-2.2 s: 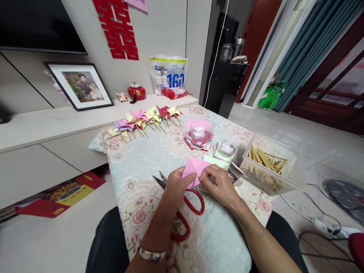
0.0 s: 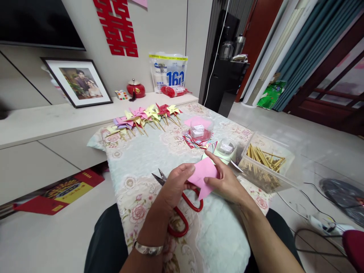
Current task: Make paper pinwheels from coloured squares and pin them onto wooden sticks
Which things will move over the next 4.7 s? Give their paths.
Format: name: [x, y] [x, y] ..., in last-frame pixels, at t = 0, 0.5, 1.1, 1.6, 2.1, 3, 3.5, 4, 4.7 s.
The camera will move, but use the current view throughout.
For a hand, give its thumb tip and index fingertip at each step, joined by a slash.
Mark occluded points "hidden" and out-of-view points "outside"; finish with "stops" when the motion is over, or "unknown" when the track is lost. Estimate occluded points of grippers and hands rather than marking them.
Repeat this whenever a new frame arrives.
pink paper pinwheel: [202, 175] [200, 169] [196, 170] [194, 170] [194, 170] [195, 170] [195, 171] [196, 171] [205, 187]
left hand: [195, 168]/[199, 168] [204, 173]/[205, 166] [198, 172]/[198, 166] [196, 172]/[195, 169] [196, 173]/[195, 172] [198, 176]/[198, 173] [199, 177]/[198, 173] [199, 177]/[198, 175] [205, 192]/[205, 189]
right hand: [207, 179]/[205, 151] [203, 172]/[207, 149] [212, 169]/[209, 166] [207, 177]/[199, 177] [203, 180]/[199, 183] [206, 178]/[204, 183] [206, 179]/[204, 183] [206, 179]/[204, 184] [208, 183]/[204, 158]

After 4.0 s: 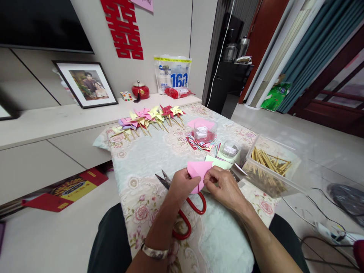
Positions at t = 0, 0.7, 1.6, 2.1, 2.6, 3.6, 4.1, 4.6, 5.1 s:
pink paper pinwheel: [199, 173] [209, 189] [209, 189] [209, 173] [207, 173] [198, 173] [198, 174] [199, 176] [199, 179]
left hand: [202, 179]/[202, 176] [209, 194]/[208, 191] [211, 194]/[209, 187] [205, 174]/[207, 171] [207, 175]/[209, 173] [200, 173]/[197, 173] [202, 175]/[200, 176] [204, 177]/[202, 178] [205, 180]/[201, 182]
right hand: [209, 181]/[207, 186] [212, 185]/[207, 159] [215, 190]/[203, 163] [212, 173]/[214, 150] [208, 172]/[212, 151] [210, 182]/[204, 183] [205, 181]/[207, 185] stops

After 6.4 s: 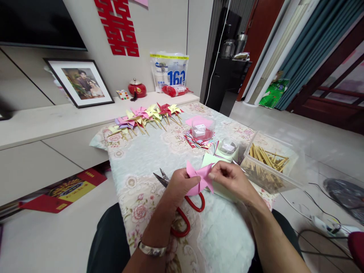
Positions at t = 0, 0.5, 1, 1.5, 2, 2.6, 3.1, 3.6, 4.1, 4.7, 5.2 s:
pink paper pinwheel: [200, 177] [205, 188] [205, 189] [207, 174] [203, 170] [201, 173] [200, 174] [196, 172] stops
left hand: [202, 178]/[199, 181] [207, 190]/[205, 191] [206, 192]/[206, 192] [202, 172]/[206, 175] [206, 174]/[204, 173] [203, 173]/[201, 175] [202, 173]/[199, 175] [197, 170]/[194, 172] [199, 173]/[195, 175] [194, 170]/[193, 174] [197, 172]/[195, 171]
right hand: [210, 173]/[214, 177] [210, 188]/[203, 160] [215, 191]/[199, 165] [210, 176]/[210, 150] [206, 171]/[211, 149] [207, 169]/[207, 153] [207, 171]/[206, 156] [211, 176]/[205, 171] [209, 172]/[204, 160] [213, 185]/[203, 174] [210, 182]/[201, 177]

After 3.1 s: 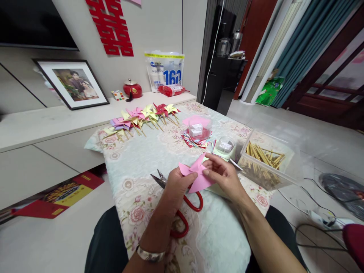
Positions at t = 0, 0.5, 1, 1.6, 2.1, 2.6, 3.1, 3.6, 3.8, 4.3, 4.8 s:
left hand: [199, 173]/[196, 175] [194, 169]/[191, 172] [196, 173]/[192, 175] [191, 170]/[189, 174] [194, 172]/[192, 171] [194, 172]/[191, 175] [195, 174]/[192, 177] stops
right hand: [204, 170]/[203, 155] [208, 176]/[201, 171] [206, 171]/[201, 160] [210, 184]/[200, 174] [207, 182]/[198, 176] [207, 180]/[199, 179] [204, 178]/[198, 180] [201, 177]/[200, 180] [200, 179]/[199, 178] [201, 177]/[200, 180] [203, 177]/[203, 180]

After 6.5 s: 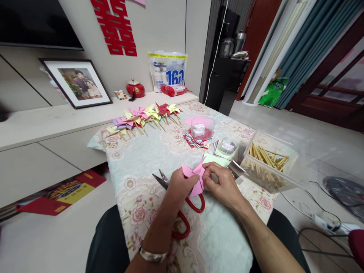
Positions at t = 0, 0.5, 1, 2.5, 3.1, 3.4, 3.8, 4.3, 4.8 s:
pink paper pinwheel: [196, 177] [194, 174] [196, 171] [193, 170] stops
small metal pin: hidden hidden hidden hidden [223, 167] [201, 163] [196, 168] stops
left hand: [199, 176]/[196, 179] [198, 174]/[194, 178] [198, 170]/[195, 173] [194, 169]/[193, 169] [194, 167]/[192, 171] [193, 167]/[192, 169] [195, 168]/[192, 170] stops
right hand: [207, 177]/[207, 182] [209, 171]/[209, 174] [250, 134]/[247, 137] [235, 173]/[229, 176] [229, 167]/[226, 173] [206, 163]/[206, 169] [198, 167]/[197, 173] [199, 167]/[198, 171] [200, 166]/[200, 172]

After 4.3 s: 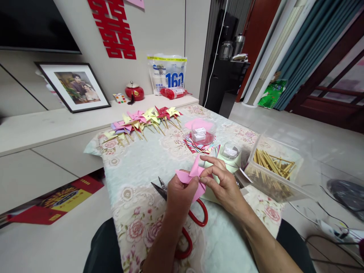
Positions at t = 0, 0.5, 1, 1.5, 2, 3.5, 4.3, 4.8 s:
right hand: [201, 176]/[201, 181] [202, 176]/[203, 182] [203, 176]/[203, 183] [203, 177]/[203, 184] [203, 176]/[204, 183] [202, 176]/[202, 160] [202, 176]/[202, 164] [203, 174]/[203, 164]

